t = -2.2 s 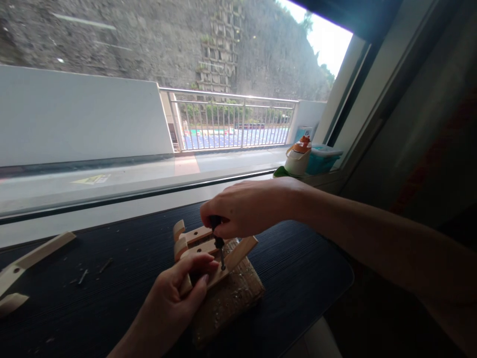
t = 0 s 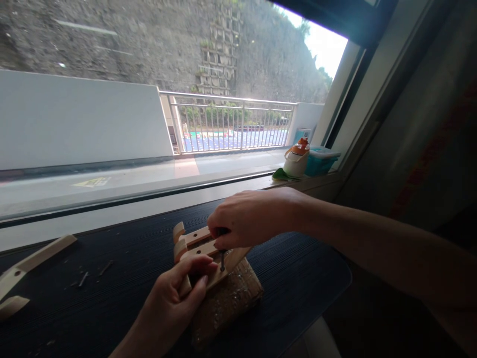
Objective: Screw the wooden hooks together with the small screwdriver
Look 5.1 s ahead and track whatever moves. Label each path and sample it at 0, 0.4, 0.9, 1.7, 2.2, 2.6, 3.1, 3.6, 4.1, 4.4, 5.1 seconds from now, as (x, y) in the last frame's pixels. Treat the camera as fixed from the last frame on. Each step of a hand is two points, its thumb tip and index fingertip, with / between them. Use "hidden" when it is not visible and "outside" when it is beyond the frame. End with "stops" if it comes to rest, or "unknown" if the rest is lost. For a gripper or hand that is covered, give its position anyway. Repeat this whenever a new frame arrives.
small black-handled screwdriver: (222, 245) (221, 244) (222, 244) (218, 247) (220, 245) (221, 247) (221, 248) (247, 253) (244, 272) stops
right hand: (222, 243)/(222, 242) (220, 241)/(221, 245) (232, 239)/(217, 245) (228, 243)/(220, 249) (220, 240)/(219, 239) (221, 247)/(223, 249) (218, 251)/(222, 248) (256, 257)/(248, 261) (254, 282)/(231, 272) (254, 280)/(233, 276) (255, 277)/(235, 271)

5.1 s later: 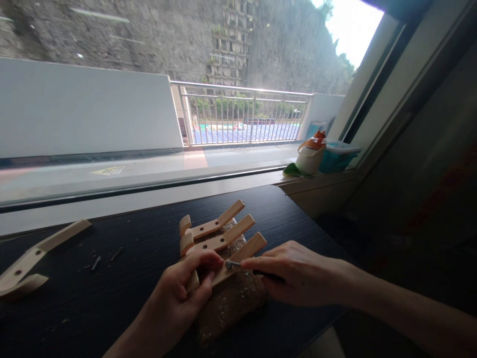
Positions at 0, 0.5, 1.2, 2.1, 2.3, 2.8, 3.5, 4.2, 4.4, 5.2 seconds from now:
small black-handled screwdriver: (254, 271) (247, 251) (232, 258) (229, 245) (229, 245) (229, 241) (226, 250) (226, 247) (226, 244) (214, 247)
left hand: (214, 274)/(224, 264) (214, 272)/(224, 264) (215, 273)/(224, 264) (214, 272)/(224, 265) (213, 272)/(223, 265) (215, 273)/(224, 265) (215, 274)/(223, 266) (215, 274)/(223, 266) (214, 273)/(222, 265) (204, 286)/(212, 254)
right hand: (264, 278)/(243, 269) (249, 254)/(258, 261) (253, 258)/(257, 267) (238, 247)/(228, 258) (238, 247)/(231, 259) (237, 247)/(229, 248) (226, 260)/(225, 243) (225, 252)/(220, 243) (229, 253)/(228, 251) (216, 263)/(215, 266)

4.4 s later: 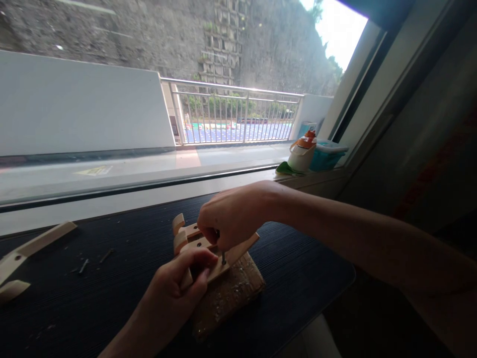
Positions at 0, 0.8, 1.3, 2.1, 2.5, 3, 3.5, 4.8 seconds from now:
small black-handled screwdriver: (220, 241) (208, 243) (201, 253) (194, 259) (190, 262) (193, 252) hidden (198, 255)
left hand: (209, 270)/(217, 262) (199, 282)/(206, 252) (201, 282)/(204, 260) (203, 281)/(204, 270) (204, 279)/(203, 272) (203, 278)/(203, 274) (206, 274)/(205, 258) (206, 271)/(204, 265)
right hand: (223, 249)/(222, 247) (210, 258)/(210, 262) (209, 262)/(220, 261) (205, 261)/(209, 262) (197, 263)/(205, 264) (202, 256)/(201, 264) unknown

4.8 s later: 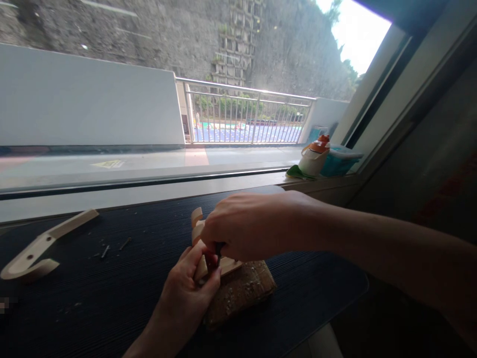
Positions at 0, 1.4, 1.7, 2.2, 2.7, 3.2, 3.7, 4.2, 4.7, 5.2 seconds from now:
small black-handled screwdriver: (218, 249) (217, 245) (221, 239) (219, 241) (217, 244) (218, 244) (218, 245) (217, 242) (216, 247) (215, 243)
right hand: (230, 250)/(235, 253) (225, 248)/(228, 249) (221, 247)/(221, 242) (223, 245)/(232, 247) (230, 246)/(231, 249) (230, 251)/(224, 253) (219, 243)/(227, 247) (220, 244)/(228, 243) (227, 256)/(228, 255) (214, 245)/(216, 242)

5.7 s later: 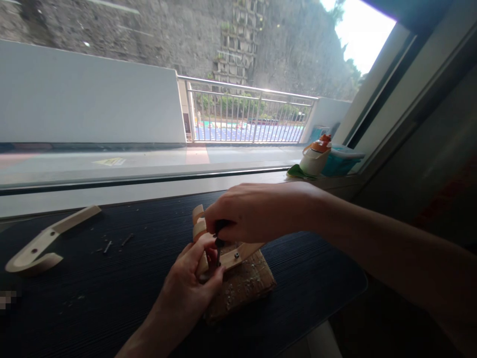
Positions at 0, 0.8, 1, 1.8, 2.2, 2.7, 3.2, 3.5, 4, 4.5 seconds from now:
small black-handled screwdriver: (220, 236) (217, 236) (219, 235) (221, 238) (219, 237) (220, 242) (220, 240) (217, 250) (217, 246) (218, 242)
left hand: (221, 264)/(219, 243) (220, 263)/(219, 252) (218, 263)/(219, 251) (221, 260)/(219, 253) (220, 262)/(218, 253) (220, 262)/(219, 256) (219, 262)/(218, 254) (219, 264)/(218, 255) (221, 263)/(219, 254) (221, 263)/(219, 250)
right hand: (228, 236)/(225, 242) (217, 242)/(222, 244) (226, 245)/(216, 239) (226, 245)/(226, 245) (218, 240)/(229, 243) (223, 239)/(231, 243) (231, 242)/(229, 243) (230, 241)/(232, 252) (231, 246)/(232, 249) (227, 246)/(230, 249)

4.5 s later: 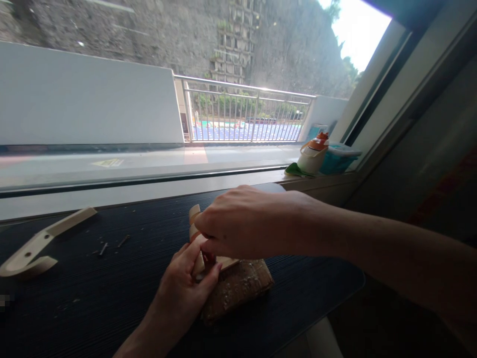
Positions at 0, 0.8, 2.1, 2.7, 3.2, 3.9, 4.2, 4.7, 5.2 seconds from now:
small black-handled screwdriver: (213, 241) (214, 235) (214, 236) (213, 241) (212, 236) (199, 236) (204, 235) (219, 210) (222, 206)
small metal screw: hidden (214, 263) (213, 261) (214, 261) (214, 262) (221, 246) (223, 241) (226, 233) (229, 230)
left hand: (218, 262)/(216, 249) (212, 275)/(213, 243) (203, 276)/(213, 242) (205, 274)/(211, 255) (206, 274)/(213, 253) (207, 278)/(209, 248) (195, 285)/(190, 242) (208, 259)/(198, 216) (218, 238)/(215, 221)
right hand: (222, 245)/(225, 248) (218, 251)/(218, 241) (216, 245)/(217, 239) (212, 238)/(220, 242) (216, 242)/(205, 239) (201, 235)/(202, 237) (205, 238)/(213, 237) (211, 202)/(207, 202) (220, 207)/(205, 202)

